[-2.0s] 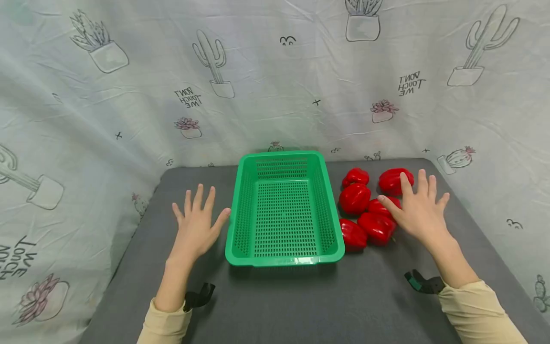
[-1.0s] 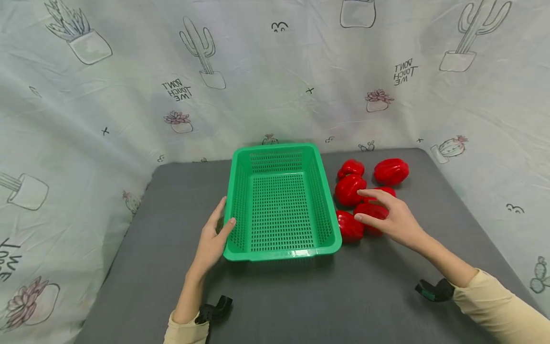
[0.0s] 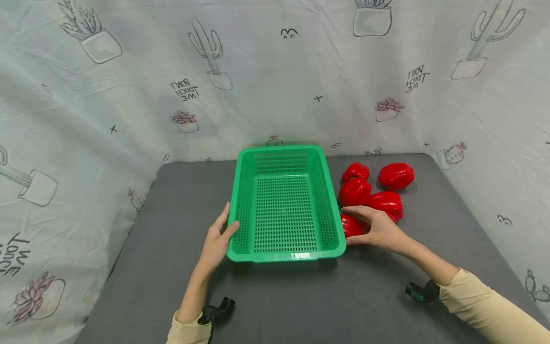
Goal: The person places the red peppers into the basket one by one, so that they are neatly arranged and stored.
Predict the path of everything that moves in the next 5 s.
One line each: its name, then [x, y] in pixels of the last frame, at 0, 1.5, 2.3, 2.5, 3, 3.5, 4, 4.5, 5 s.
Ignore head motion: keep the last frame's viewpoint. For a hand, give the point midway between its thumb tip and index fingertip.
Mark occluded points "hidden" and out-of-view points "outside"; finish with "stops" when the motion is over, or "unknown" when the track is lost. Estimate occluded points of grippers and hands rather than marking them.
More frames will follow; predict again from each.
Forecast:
red bell pepper: [352, 226] [356, 222] [357, 212] [358, 206] [343, 190] [317, 177] [280, 171] [266, 171] [267, 179]
right hand: [343, 227] [354, 218] [362, 206] [364, 200] [347, 183] [320, 165] [280, 162] [265, 164] [265, 174]

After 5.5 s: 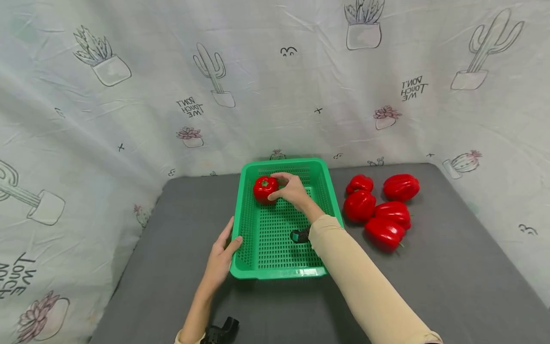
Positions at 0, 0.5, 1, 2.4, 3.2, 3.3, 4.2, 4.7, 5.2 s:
red bell pepper: [385, 233] [385, 233] [385, 233] [385, 233] [385, 233] [385, 233] [385, 233] [385, 233] [384, 220]
right hand: [266, 186] [265, 185] [266, 184] [265, 184] [264, 178] [267, 176] [353, 171] [394, 198] [390, 212]

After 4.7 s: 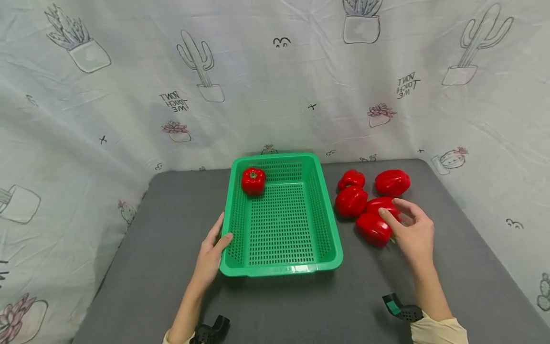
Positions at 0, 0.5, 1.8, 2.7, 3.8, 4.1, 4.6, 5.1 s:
red bell pepper: [374, 228] [375, 229] [380, 221] [378, 217] [284, 182] [272, 190] [260, 197] [257, 200]
right hand: [387, 206] [381, 220] [388, 221] [387, 214] [282, 169] [267, 180] [255, 190] [253, 194]

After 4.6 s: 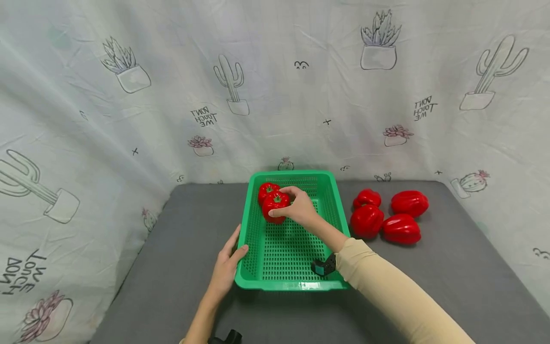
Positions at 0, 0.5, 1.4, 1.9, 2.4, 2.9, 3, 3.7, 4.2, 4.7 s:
red bell pepper: [276, 206] [273, 209] [270, 214] [270, 214] [269, 214] [270, 219] stops
right hand: [271, 201] [269, 205] [270, 210] [270, 212] [270, 211] [270, 208] [272, 205] [301, 191] [339, 192] [378, 207]

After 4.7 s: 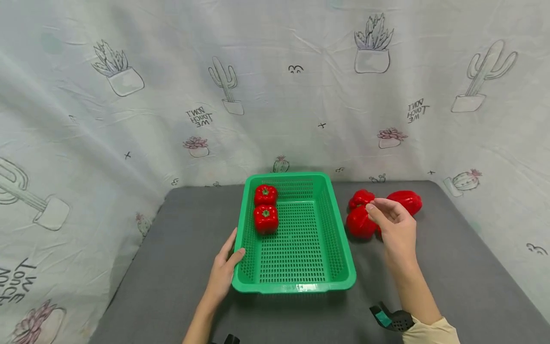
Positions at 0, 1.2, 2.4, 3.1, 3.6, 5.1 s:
red bell pepper: hidden [396, 226] [394, 227] [395, 225] [398, 224] [404, 218]
right hand: [371, 203] [412, 225] [402, 225] [405, 222] [409, 222] [415, 218]

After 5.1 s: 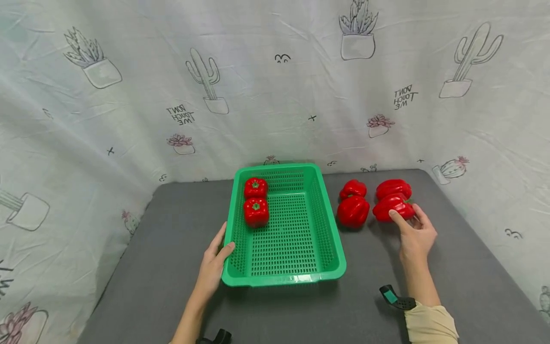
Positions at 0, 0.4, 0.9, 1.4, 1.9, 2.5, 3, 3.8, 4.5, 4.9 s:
red bell pepper: [393, 208] [392, 209] [388, 207] [382, 205] [370, 203] [328, 203] [285, 219] [268, 230] [261, 236] [260, 235]
right hand: [403, 207] [404, 206] [398, 205] [391, 205] [380, 202] [334, 200] [287, 213] [267, 225] [260, 236] [261, 236]

